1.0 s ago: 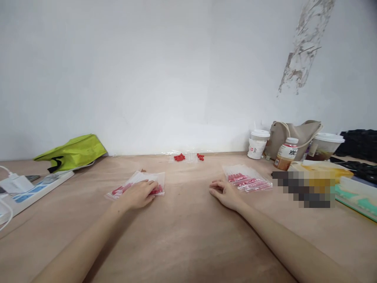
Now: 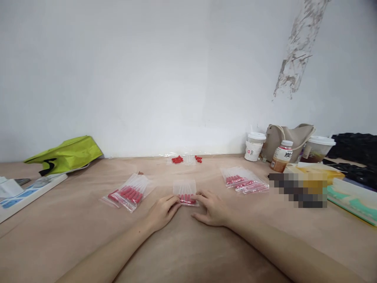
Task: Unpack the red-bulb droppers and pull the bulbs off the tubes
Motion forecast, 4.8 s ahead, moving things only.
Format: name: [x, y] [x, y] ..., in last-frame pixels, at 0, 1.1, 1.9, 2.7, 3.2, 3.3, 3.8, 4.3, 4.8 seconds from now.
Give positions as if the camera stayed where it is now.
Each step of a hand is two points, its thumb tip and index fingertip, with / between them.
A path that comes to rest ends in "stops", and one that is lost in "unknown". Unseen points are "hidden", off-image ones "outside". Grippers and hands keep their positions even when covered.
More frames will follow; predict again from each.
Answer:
clear zip bag: [186, 193] [187, 189] [184, 189] [180, 193] [178, 198] [178, 199] [180, 199] stops
left hand: [180, 204]/[182, 207] [188, 202]/[187, 203] [187, 198]/[187, 204] [178, 192]/[178, 199] [176, 203]/[178, 190] [178, 204]/[181, 191] [181, 205]/[183, 193] stops
right hand: [195, 214]/[190, 199] [191, 202]/[191, 202] [187, 201]/[187, 204] [191, 204]/[186, 205] [192, 201]/[189, 196] [192, 202]/[187, 195] [193, 203]/[188, 194] [191, 203]/[190, 195] [194, 195]/[193, 189]

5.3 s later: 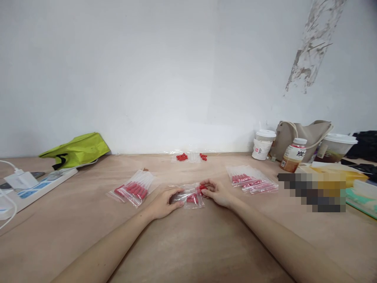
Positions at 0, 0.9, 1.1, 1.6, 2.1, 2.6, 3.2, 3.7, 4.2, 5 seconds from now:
clear zip bag: [187, 196] [184, 195] [183, 194] [182, 193] [182, 193] [182, 194] [180, 195] [181, 195] [182, 192] [178, 193]
bunch of red-bulb droppers: [196, 189] [207, 187] [215, 179] [217, 184] [215, 184] [217, 184] [220, 184] [220, 184] hidden hidden
bunch of red-bulb droppers: hidden [185, 197] [185, 197] [185, 197] [185, 197] [185, 197] [185, 196] [188, 196] [200, 187] [215, 184]
left hand: [185, 202]/[188, 191] [181, 201]/[183, 190] [180, 201]/[183, 191] [181, 200]/[183, 191] [180, 200]/[183, 191] [181, 200]/[183, 191] [181, 199]/[184, 190] [182, 200]/[185, 191] [180, 199]/[183, 191] [190, 213]/[197, 198]
right hand: [200, 192]/[201, 186] [211, 185]/[213, 182] [218, 179]/[220, 176] [218, 187]/[211, 183] [215, 192]/[210, 184] [217, 192]/[212, 186] [190, 201]/[191, 197] [195, 202]/[194, 198] [205, 187]/[205, 183] [218, 186]/[209, 182]

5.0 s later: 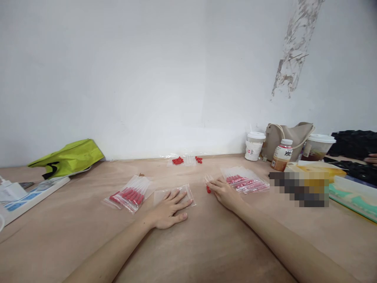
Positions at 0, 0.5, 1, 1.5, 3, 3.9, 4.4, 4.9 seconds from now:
clear zip bag: [175, 197] [174, 198] [173, 198] [176, 199] [177, 198] [150, 197] [126, 201] [98, 206]
clear zip bag: [135, 194] [135, 194] [135, 194] [135, 194] [135, 194] [135, 194] [135, 194] [151, 192]
right hand: [213, 188]/[205, 185] [211, 192]/[205, 188] [216, 188]/[215, 188] [221, 195]/[217, 182] [210, 191]/[209, 193] [199, 210]/[195, 206] stops

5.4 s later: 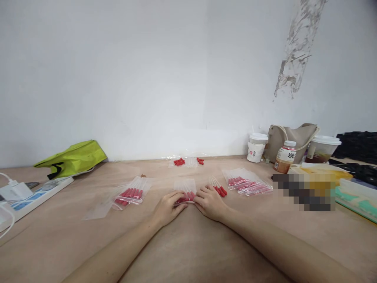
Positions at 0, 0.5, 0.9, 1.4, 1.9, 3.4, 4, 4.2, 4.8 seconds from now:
clear zip bag: [186, 192] [189, 191] [190, 191] [188, 190] [189, 195] [185, 203] [185, 203] [185, 203] [183, 201]
bunch of red-bulb droppers: hidden hidden hidden hidden hidden hidden [192, 199] [195, 197] [206, 191]
left hand: [186, 203]/[188, 198] [189, 202]/[190, 204] [191, 205]/[189, 206] [195, 199]/[197, 204] [187, 193]/[188, 197] [185, 209]/[185, 200] [184, 208]/[183, 201] [183, 208]/[183, 201] [183, 210]/[190, 196]
right hand: [195, 201]/[195, 203] [200, 200]/[200, 199] [200, 198]/[199, 201] [197, 200]/[196, 204] [198, 205]/[196, 207] [195, 214]/[193, 203] [193, 209]/[194, 200] [196, 203]/[199, 196] [208, 186]/[213, 183]

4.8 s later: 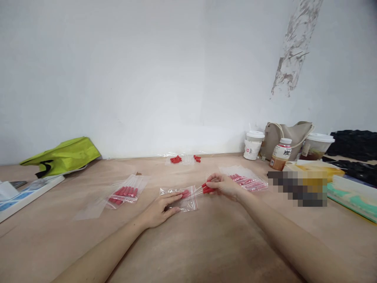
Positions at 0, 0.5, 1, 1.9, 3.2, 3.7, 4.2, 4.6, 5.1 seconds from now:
clear zip bag: [179, 199] [179, 199] [178, 199] [177, 201] [177, 202] [146, 187] [95, 202] [76, 215] [76, 215]
clear zip bag: [130, 189] [130, 189] [130, 189] [130, 189] [130, 189] [130, 189] [130, 189] [133, 187] [181, 187]
bunch of red-bulb droppers: [203, 189] [217, 177] [214, 184] stops
bunch of red-bulb droppers: [181, 194] [181, 194] [181, 194] [183, 201] [205, 183] stops
left hand: [179, 208]/[186, 194] [179, 208]/[186, 194] [179, 208]/[185, 194] [177, 208]/[183, 195] [173, 195]/[171, 194] [145, 179]/[142, 175] [99, 193]/[101, 188] [133, 197]/[140, 192] [193, 196]/[197, 194]
right hand: [205, 184]/[210, 181] [221, 182]/[215, 182] [214, 191]/[209, 190] [190, 203]/[191, 201] [199, 195]/[199, 193] [202, 194]/[200, 191] [203, 194]/[201, 193] stops

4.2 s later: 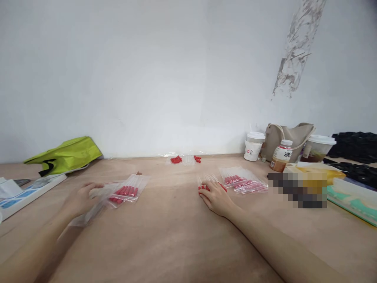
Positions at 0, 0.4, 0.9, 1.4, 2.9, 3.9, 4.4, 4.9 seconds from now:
clear zip bag: [97, 200] [80, 213] stops
clear zip bag: [131, 188] [134, 187] [181, 187] [182, 189] [181, 188] [182, 204] stops
left hand: [101, 192]/[103, 187] [134, 196]/[141, 191] [193, 197]/[197, 194] [182, 197]/[183, 203] [187, 195]/[188, 199] [178, 206]/[182, 195] [178, 205]/[181, 196] [179, 206]/[181, 199]
right hand: [203, 194]/[201, 194] [203, 194]/[201, 194] [203, 195]/[201, 195] [195, 202]/[193, 202] [190, 199]/[190, 202] [196, 197]/[191, 195] [192, 203]/[189, 198] [192, 205]/[189, 204]

